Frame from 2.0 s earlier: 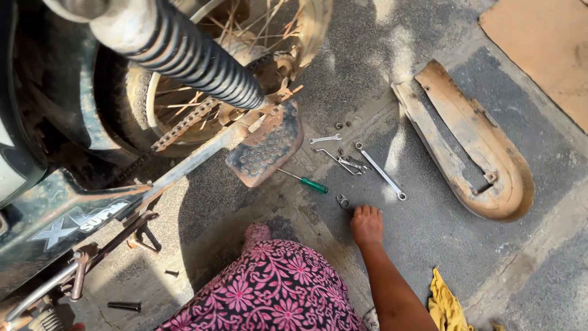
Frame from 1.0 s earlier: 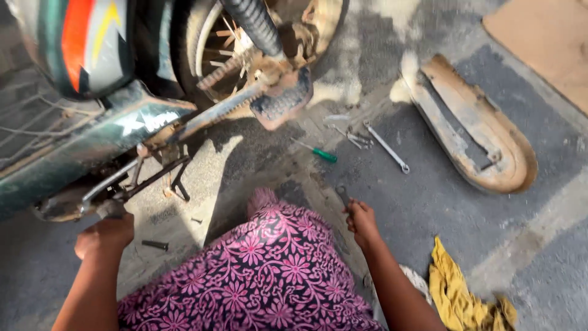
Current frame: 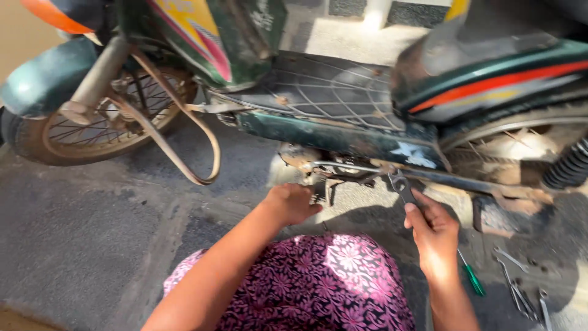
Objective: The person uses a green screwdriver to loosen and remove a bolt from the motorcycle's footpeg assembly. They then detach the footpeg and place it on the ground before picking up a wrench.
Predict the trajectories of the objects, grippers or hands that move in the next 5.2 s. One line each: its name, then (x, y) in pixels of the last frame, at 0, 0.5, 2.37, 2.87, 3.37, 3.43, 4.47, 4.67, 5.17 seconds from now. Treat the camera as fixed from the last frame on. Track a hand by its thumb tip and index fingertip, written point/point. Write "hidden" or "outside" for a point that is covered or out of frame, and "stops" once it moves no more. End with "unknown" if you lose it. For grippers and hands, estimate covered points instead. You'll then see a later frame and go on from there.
flat dark metal spanner: (405, 192) (304, 96) (346, 90) (337, 104) (332, 100) (332, 99) (320, 123) (323, 128) (329, 116)
left hand: (322, 209)/(304, 201) (306, 152)/(294, 159) unknown
right hand: (410, 207)/(412, 192) (306, 103)/(309, 88) (345, 97)/(346, 80) (334, 110)/(337, 96) (329, 106)/(329, 95) (329, 106)/(329, 94) (328, 137)/(326, 122) (351, 126)/(339, 135) (338, 128)/(336, 127)

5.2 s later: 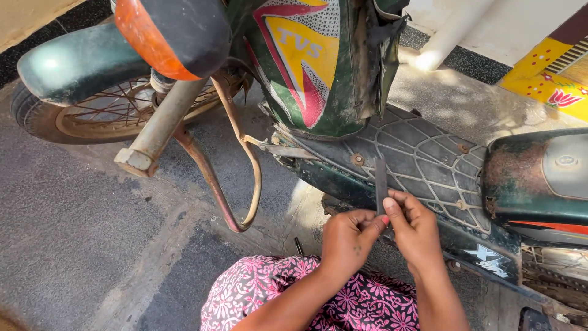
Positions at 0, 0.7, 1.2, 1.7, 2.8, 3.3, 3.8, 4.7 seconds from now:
flat dark metal spanner: (381, 188) (385, 183) (387, 181) (384, 171) (384, 171) (362, 175) (353, 183) (328, 185)
left hand: (384, 220)/(378, 223) (373, 215)/(368, 215) (375, 215)/(370, 217) (370, 213)/(367, 214) (370, 212)/(368, 212) (354, 195)/(352, 186) (347, 218)/(341, 203) (299, 207)/(302, 197)
right hand: (387, 202)/(382, 197) (396, 192)/(391, 181) (402, 192)/(395, 182) (398, 177)/(393, 170) (388, 178)/(392, 166) (359, 190)/(365, 178) (347, 193)/(345, 176) (360, 200)/(354, 189)

